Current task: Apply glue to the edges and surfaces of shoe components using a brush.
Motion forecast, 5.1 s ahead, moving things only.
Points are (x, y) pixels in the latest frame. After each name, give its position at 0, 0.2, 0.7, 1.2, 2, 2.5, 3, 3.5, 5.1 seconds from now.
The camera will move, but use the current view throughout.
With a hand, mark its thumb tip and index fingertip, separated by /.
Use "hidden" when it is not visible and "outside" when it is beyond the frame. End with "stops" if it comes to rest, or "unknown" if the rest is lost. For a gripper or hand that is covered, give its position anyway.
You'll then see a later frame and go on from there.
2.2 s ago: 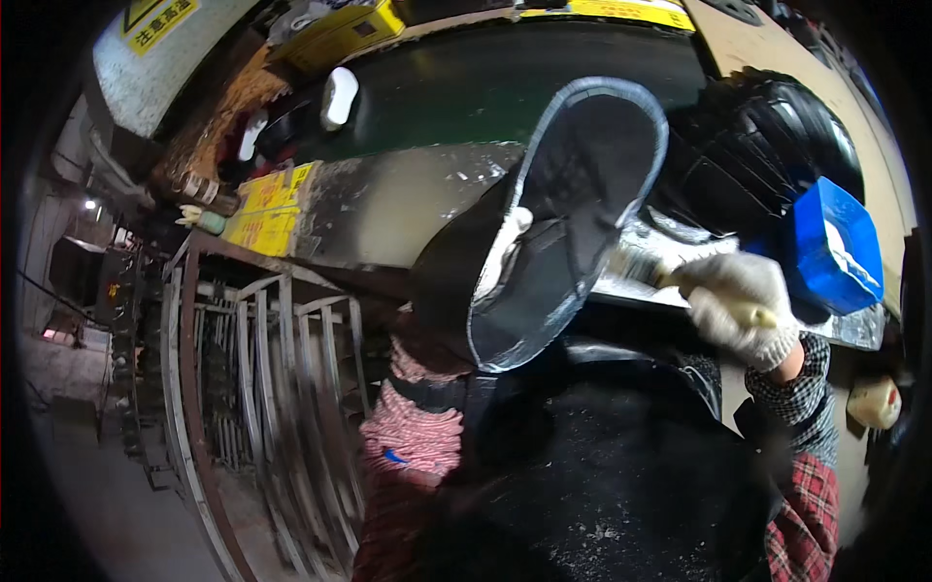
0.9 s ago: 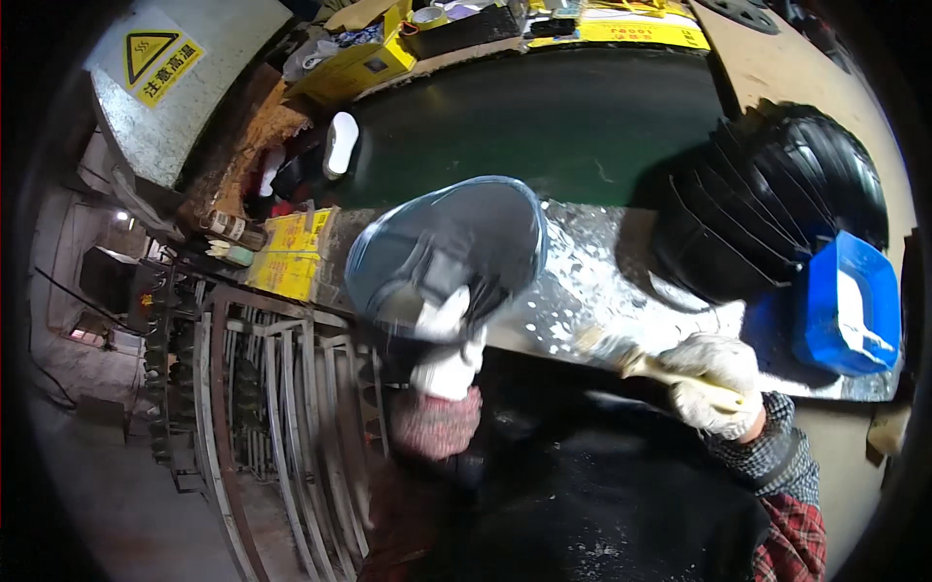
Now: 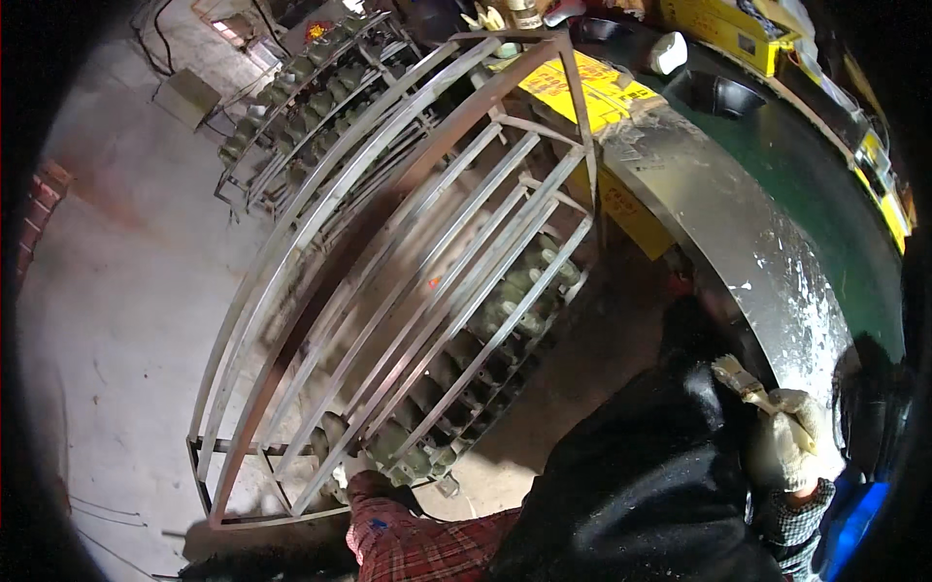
wooden-handled glue brush: (757, 396) (743, 407) (765, 435) hidden (828, 375) (837, 350) (778, 448) (853, 363) hidden
green shoe last with white insole: (332, 436) (327, 432) (423, 401) (736, 311) (729, 349) (736, 365) (740, 356) (726, 362) (749, 104)
left hand: (356, 443)/(348, 444) (356, 450)/(349, 455) (407, 399)/(423, 390) (731, 343)/(753, 345) (683, 341)/(715, 403) (677, 349)/(716, 383) (701, 341)/(739, 365) (671, 345)/(709, 369) (860, 361)/(850, 388)
right hand: (776, 419)/(780, 404) (760, 426)/(769, 412) (765, 455)/(772, 438) unknown

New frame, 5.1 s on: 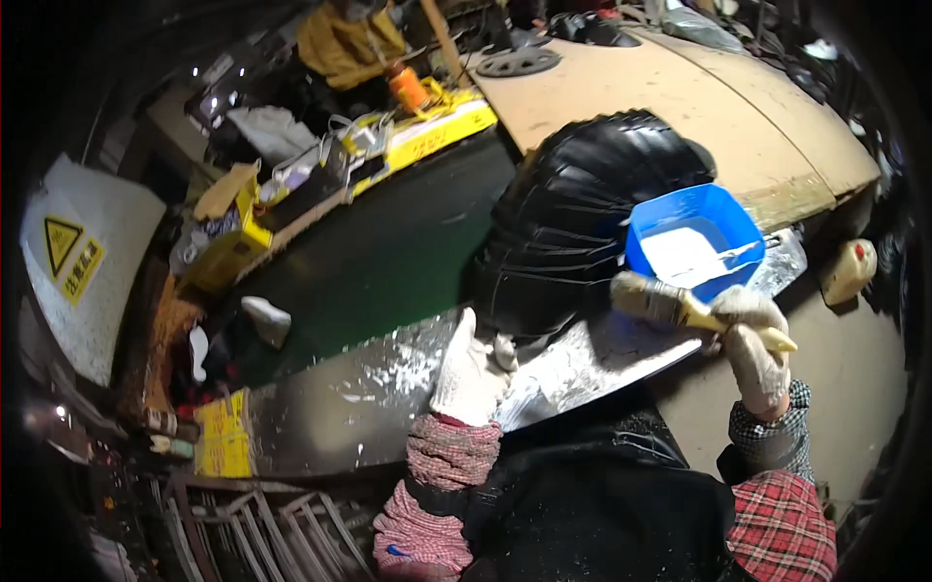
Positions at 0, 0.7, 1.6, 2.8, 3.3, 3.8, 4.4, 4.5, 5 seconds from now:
wooden-handled glue brush: (699, 314) (745, 261) (363, 403) (525, 308) (415, 449) (551, 365) (458, 423) (436, 457) (438, 504)
black shoe upper: (521, 317) (359, 397) (374, 468) (387, 434) (417, 456) (306, 358) (245, 342) stops
left hand: (465, 306)/(491, 326) (358, 456)/(347, 435) (413, 481)/(399, 460) (418, 443)/(425, 437) (416, 447)/(396, 434) (356, 381)/(342, 361) outside outside outside
right hand: (733, 335)/(723, 308) (733, 251)/(744, 254) (384, 420)/(370, 389) (549, 327)/(540, 305) (435, 417)/(475, 450) (567, 374)/(569, 354) (476, 423)/(478, 401) (441, 460)/(447, 436) (444, 516)/(447, 492)

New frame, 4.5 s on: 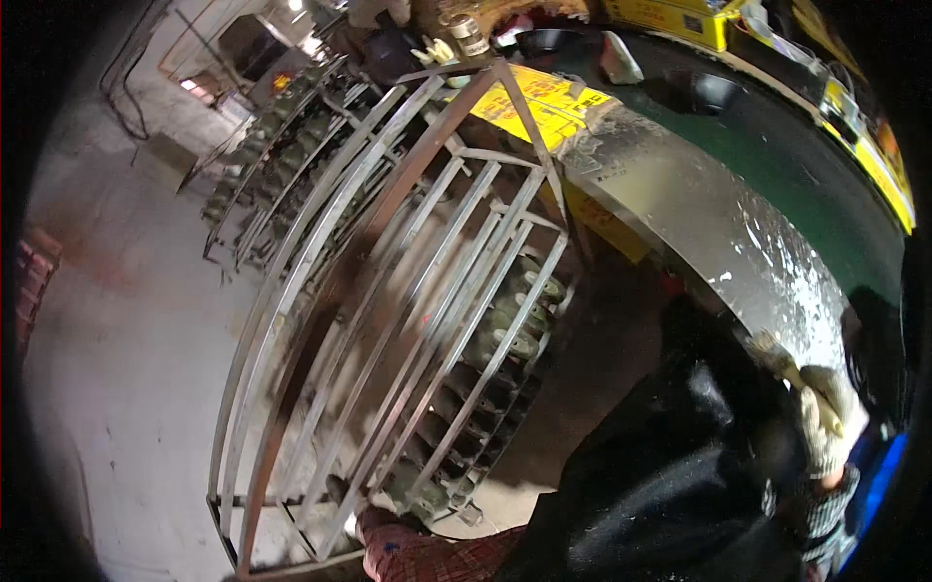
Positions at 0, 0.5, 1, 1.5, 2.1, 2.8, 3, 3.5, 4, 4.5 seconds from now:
wooden-handled glue brush: (794, 378) (773, 412) (846, 404) hidden (825, 346) (781, 434) (798, 392) (792, 398) (838, 290) (819, 317)
green shoe last with white insole: (347, 498) (354, 498) (544, 394) (844, 421) (751, 351) (752, 348) (761, 356) (749, 351) (726, 347) (748, 345)
left hand: (375, 452)/(370, 451) (371, 463)/(376, 463) (495, 403)/(525, 393) (749, 360)/(774, 368) (665, 342)/(710, 368) (672, 341)/(719, 364) (688, 338)/(736, 365) (678, 341)/(726, 363) (646, 343)/(693, 363) (664, 337)/(708, 355)
right hand: (805, 390)/(811, 378) (775, 429)/(783, 412) (846, 423)/(853, 401) unknown

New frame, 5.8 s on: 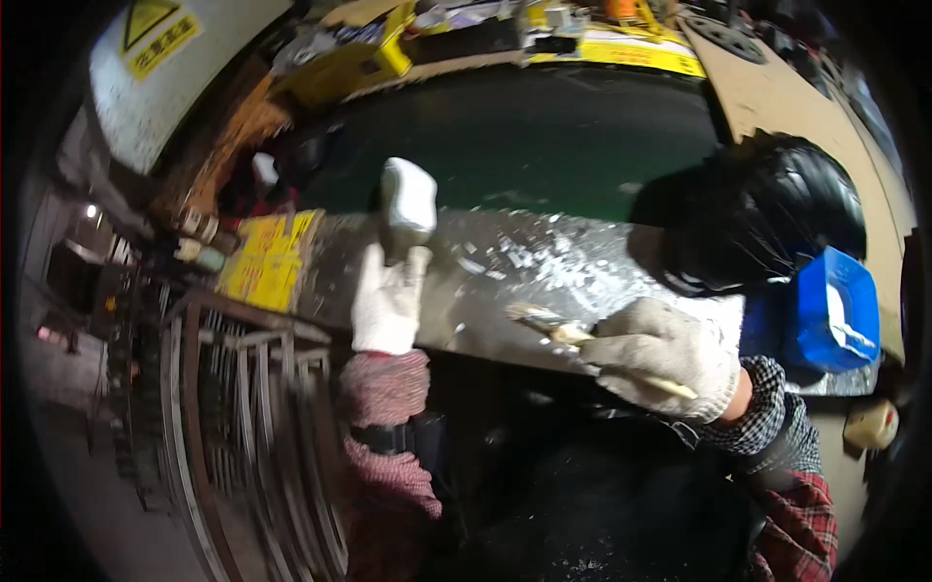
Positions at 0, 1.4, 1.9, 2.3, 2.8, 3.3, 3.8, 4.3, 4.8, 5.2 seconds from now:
wooden-handled glue brush: (590, 345) (868, 358) (855, 363) (625, 279) (515, 399) (694, 431) (739, 306) (697, 395) (719, 352) (708, 316)
green shoe last with white insole: (408, 208) (357, 144) stops
black shoe upper: hidden (495, 272) (447, 260) (510, 348) (557, 292) (545, 305) (519, 361) (473, 320) (338, 168) (338, 168)
left hand: (375, 251)/(405, 253) (489, 318)/(492, 286) (466, 303)/(471, 317) (526, 367)/(530, 349) (585, 319)/(577, 294) (547, 329)/(563, 327) (564, 365)/(581, 345) (509, 323)/(508, 300) (399, 191)/(421, 196) (434, 452)/(433, 444)
right hand: (611, 380)/(598, 354) (873, 352)/(875, 354) (867, 378)/(865, 366) (646, 319)/(641, 280) (531, 433)/(519, 368) (724, 419)/(722, 395) (743, 328)/(738, 304) (714, 419)/(708, 393) (744, 370)/(745, 350) (746, 324)/(738, 306)

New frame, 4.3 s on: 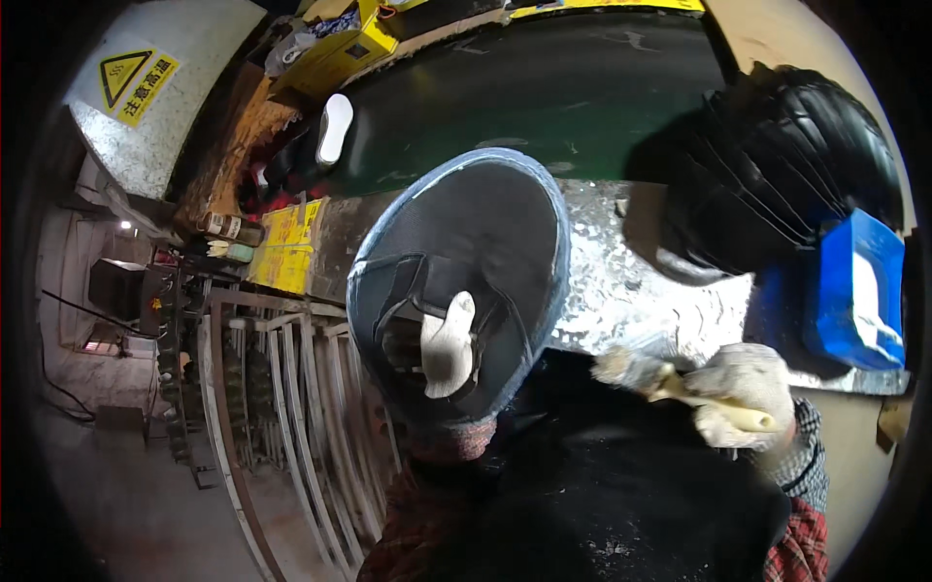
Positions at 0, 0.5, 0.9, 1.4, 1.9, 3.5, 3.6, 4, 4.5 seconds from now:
wooden-handled glue brush: (677, 390) (718, 335) (702, 290) (695, 245) (662, 291) (571, 263) (565, 284) (489, 381) (544, 450)
black shoe upper: (459, 291) (288, 177) stops
green shoe last with white insole: hidden hidden (385, 363) (383, 362) (412, 377) (487, 355) (483, 358) (499, 354) (496, 360)
left hand: (458, 302)/(465, 276) (362, 175)/(389, 175) (447, 419)/(447, 411) (406, 351)/(397, 356) (419, 381)/(432, 376) (449, 382)/(525, 385) (450, 383)/(526, 393) (447, 380)/(518, 378) (455, 365)/(522, 350)
right hand: (693, 424)/(692, 388) (746, 362)/(751, 334) (743, 307)/(738, 280) (730, 274)/(736, 235) (676, 318)/(699, 291) (566, 287)/(565, 275) (578, 292)/(572, 287) (483, 400)/(492, 371) (558, 471)/(552, 442)

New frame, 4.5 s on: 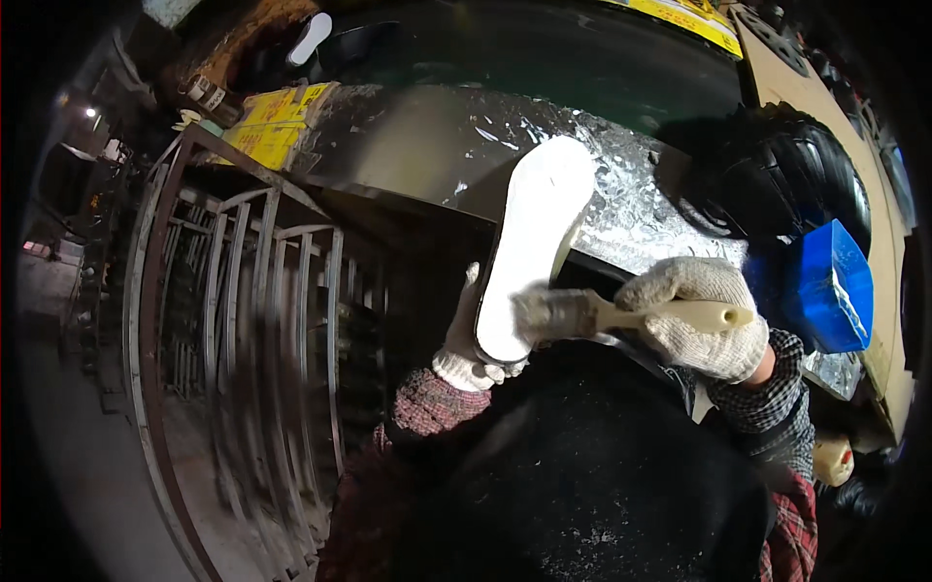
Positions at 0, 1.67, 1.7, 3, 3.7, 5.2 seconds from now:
wooden-handled glue brush: (626, 314) (606, 244) (625, 235) (864, 339) (693, 171) (738, 274)
green shoe last with white insole: (533, 250) (440, 144) (432, 134) (406, 6) stops
black shoe upper: hidden hidden hidden (563, 160) (525, 214) (547, 194)
left hand: (470, 259)/(548, 255) (391, 177)/(441, 194) (386, 160)/(426, 176) (528, 182)/(520, 129) (531, 240)/(538, 206) (558, 226)/(573, 211)
right hand: (643, 336)/(633, 306) (598, 256)/(583, 217) (611, 255)/(597, 216) (864, 329)/(865, 332) (699, 212)/(698, 161) (746, 325)/(743, 284)

